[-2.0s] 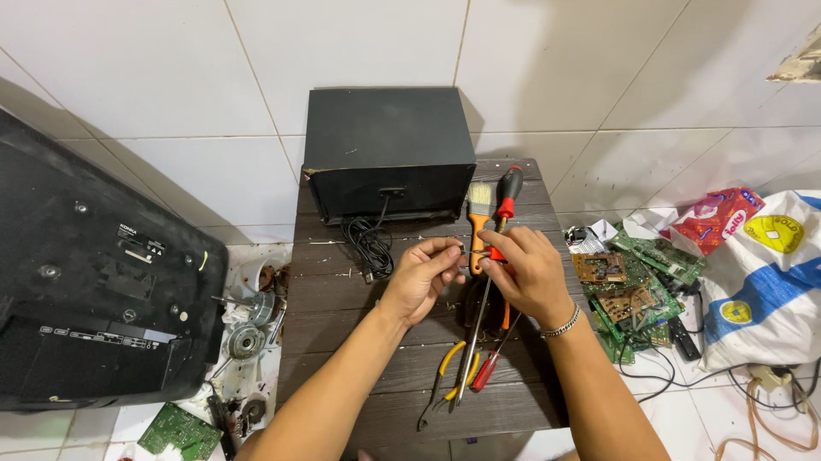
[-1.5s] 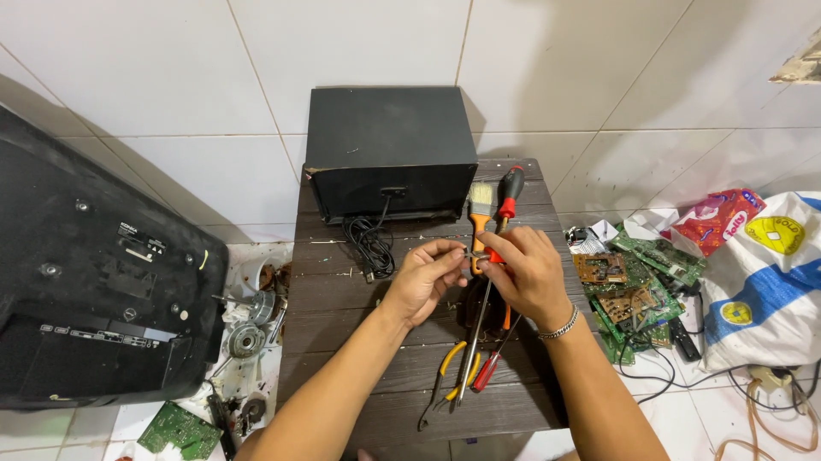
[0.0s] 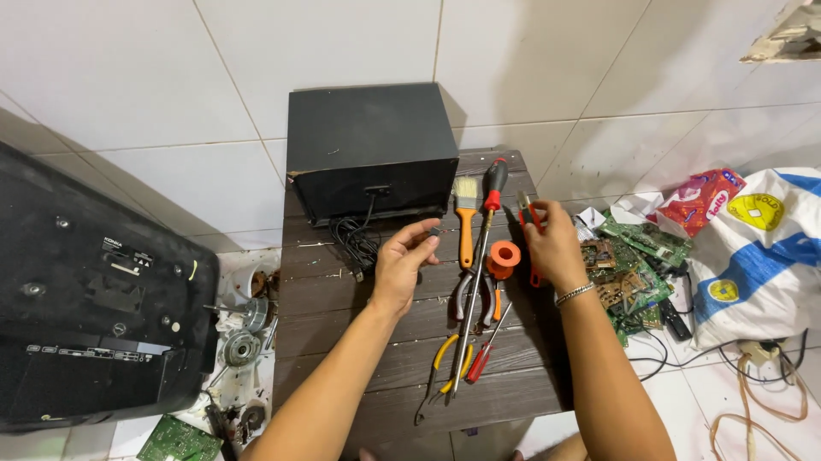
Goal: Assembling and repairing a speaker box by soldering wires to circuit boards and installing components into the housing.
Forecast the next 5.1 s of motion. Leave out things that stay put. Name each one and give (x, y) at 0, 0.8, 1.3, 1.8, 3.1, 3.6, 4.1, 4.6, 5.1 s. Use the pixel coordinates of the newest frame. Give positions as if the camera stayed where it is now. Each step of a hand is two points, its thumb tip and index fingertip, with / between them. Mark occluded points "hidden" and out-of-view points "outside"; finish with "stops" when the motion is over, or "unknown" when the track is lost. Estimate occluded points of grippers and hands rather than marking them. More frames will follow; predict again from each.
short thin wire: (437, 230) (440, 232) (455, 251) stops
left hand: (439, 240)/(437, 222) (445, 243)/(441, 226) (452, 259)/(447, 235) (450, 249)/(453, 247) (450, 253)/(451, 245) (447, 259)/(451, 254) stops
right hand: (525, 228)/(534, 207) (519, 223)/(524, 211) (461, 252)/(459, 245) (459, 247)/(456, 243) (461, 247)/(460, 253) stops

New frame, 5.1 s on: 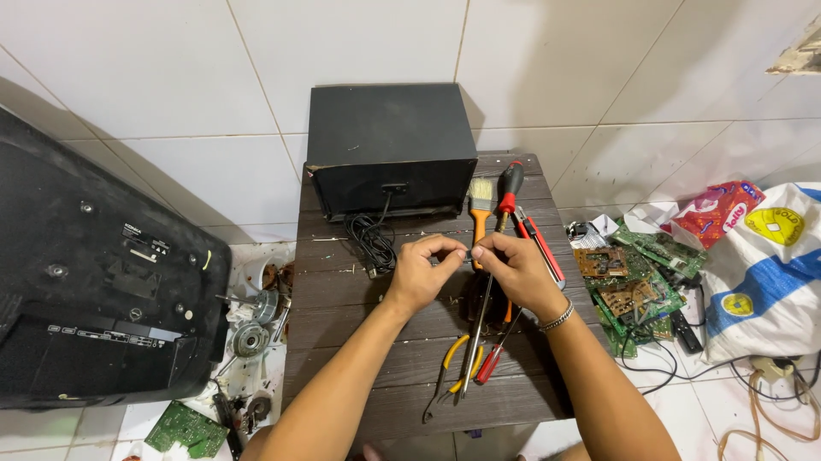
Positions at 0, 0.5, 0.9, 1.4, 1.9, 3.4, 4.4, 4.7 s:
left hand: (462, 257)/(468, 253) (462, 256)/(467, 253) (463, 254)/(469, 252) (468, 254)/(471, 247) (470, 255)/(471, 249) (464, 253)/(465, 249) (441, 248)/(445, 242) (443, 247)/(448, 244)
right hand: (476, 253)/(474, 261) (476, 255)/(473, 261) (476, 252)/(472, 259) (480, 246)/(476, 255) (481, 247)/(477, 257) (480, 248)/(473, 257) (475, 253)/(477, 245) (475, 254)/(477, 247)

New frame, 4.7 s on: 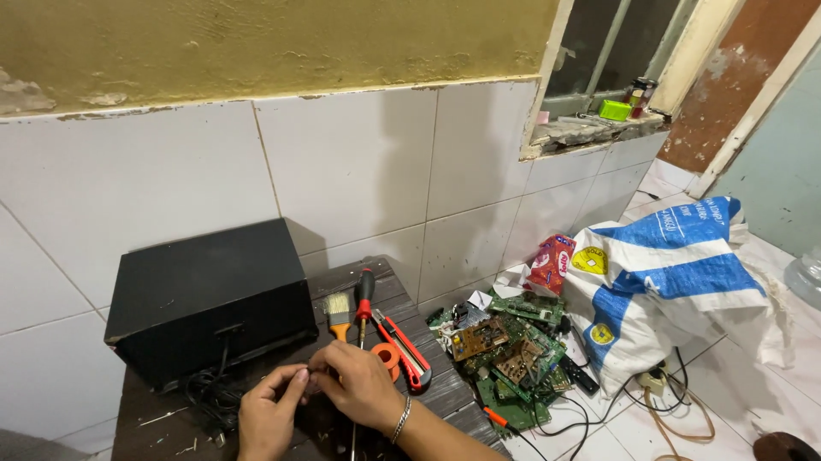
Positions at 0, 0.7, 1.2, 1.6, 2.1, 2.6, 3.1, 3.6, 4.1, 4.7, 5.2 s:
left hand: (304, 378)/(310, 373) (303, 376)/(310, 374) (299, 374)/(303, 367) (304, 375)/(309, 374) (303, 375)/(308, 371) (303, 376)/(310, 371) (304, 375)/(310, 370) (310, 382)/(315, 379) (314, 380)/(320, 378) (304, 377)/(311, 381) (308, 373)/(315, 392)

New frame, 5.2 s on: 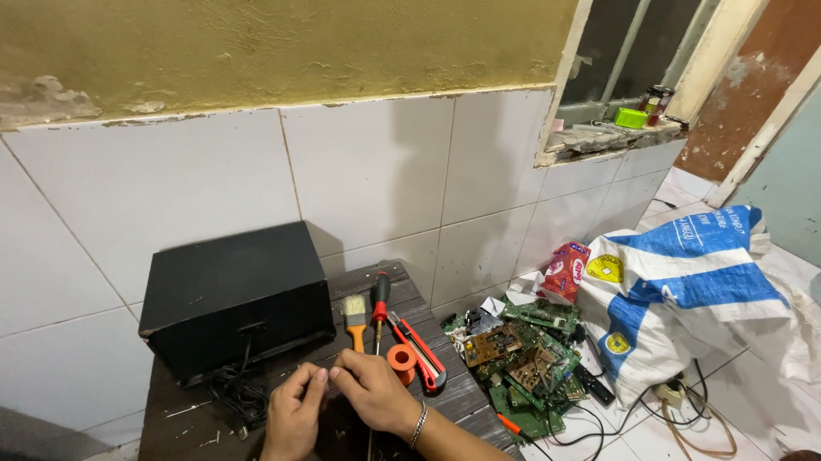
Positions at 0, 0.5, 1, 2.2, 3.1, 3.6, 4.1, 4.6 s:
long screwdriver with red and black handle: (377, 341) (377, 341) (377, 341) (360, 394) (359, 387) (360, 370) (367, 375) (416, 347)
black speaker box: (237, 301) (237, 301) (237, 301) (237, 301) (237, 301) (237, 301) (257, 309) (238, 324)
left hand: (323, 376)/(329, 395) (320, 371)/(329, 387) (297, 374)/(296, 376) (213, 372)/(202, 368) (185, 375)/(175, 366) (266, 314)/(238, 287) (252, 291)/(211, 278) (302, 344)/(281, 290)
right hand: (336, 374)/(341, 385) (333, 376)/(338, 381) (417, 311)/(426, 294) (365, 384)/(358, 387) (363, 385)/(360, 380) (359, 372)/(352, 376) (363, 359)/(356, 369) (410, 322)/(397, 329)

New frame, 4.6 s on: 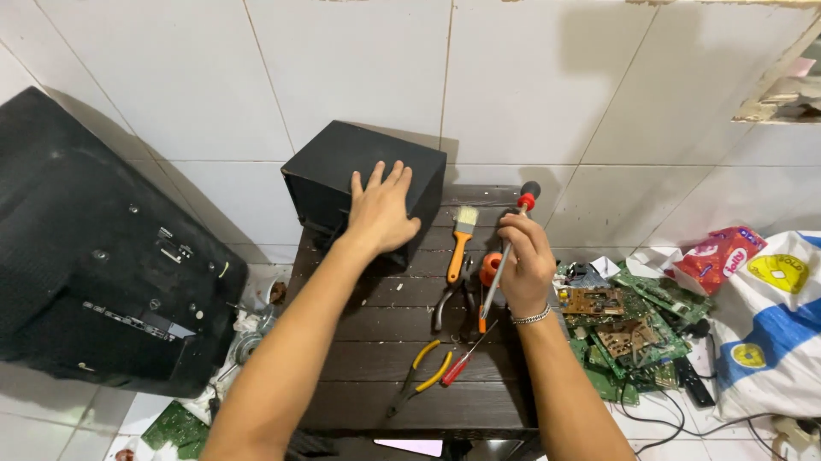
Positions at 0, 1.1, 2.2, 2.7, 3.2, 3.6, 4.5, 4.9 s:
long screwdriver with red and black handle: (511, 250) (525, 230) (506, 260) (479, 286) (474, 299) (449, 324) stops
black speaker box: (366, 187) (378, 214) (371, 199) (374, 194) (367, 187) stops
red control panel with circuit board: hidden (432, 209) (414, 208) (413, 209) (405, 205) (387, 206) (400, 220) (387, 231)
left hand: (410, 223)/(405, 172) (374, 178)/(353, 152) (349, 197)/(333, 177) (344, 195)/(332, 172) (327, 182)/(312, 156) stops
right hand: (513, 229)/(497, 232) (527, 233)/(530, 212) (509, 230)/(513, 214) (464, 245)/(474, 235) (448, 208)/(452, 198) (391, 215)/(386, 190) (404, 226)/(393, 208) (392, 241)/(390, 236)

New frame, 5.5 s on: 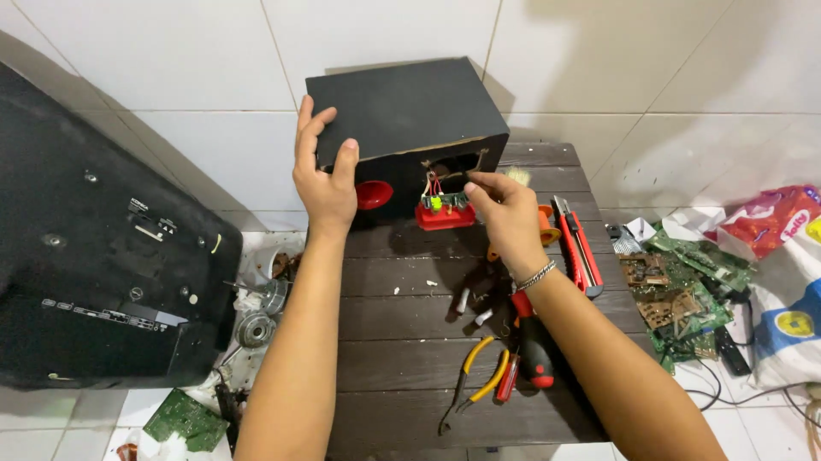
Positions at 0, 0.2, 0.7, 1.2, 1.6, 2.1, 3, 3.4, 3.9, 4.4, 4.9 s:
left hand: (354, 138)/(335, 111) (356, 138)/(337, 111) (354, 138)/(337, 111) (353, 139)/(336, 111) (354, 137)/(337, 110) (354, 138)/(337, 111) (398, 151)/(401, 138) (443, 205)/(425, 194) (453, 218)/(436, 200) (451, 218)/(437, 204) (443, 224)/(437, 201)
right hand: (469, 189)/(470, 179) (450, 206)/(451, 188) (460, 208)/(453, 169) (447, 209)/(433, 190) (471, 196)/(471, 179) (462, 201)/(460, 190) (474, 195)/(468, 189) (485, 192)/(479, 177) (459, 198)/(455, 186) (447, 192)/(445, 189) (466, 198)/(448, 188)

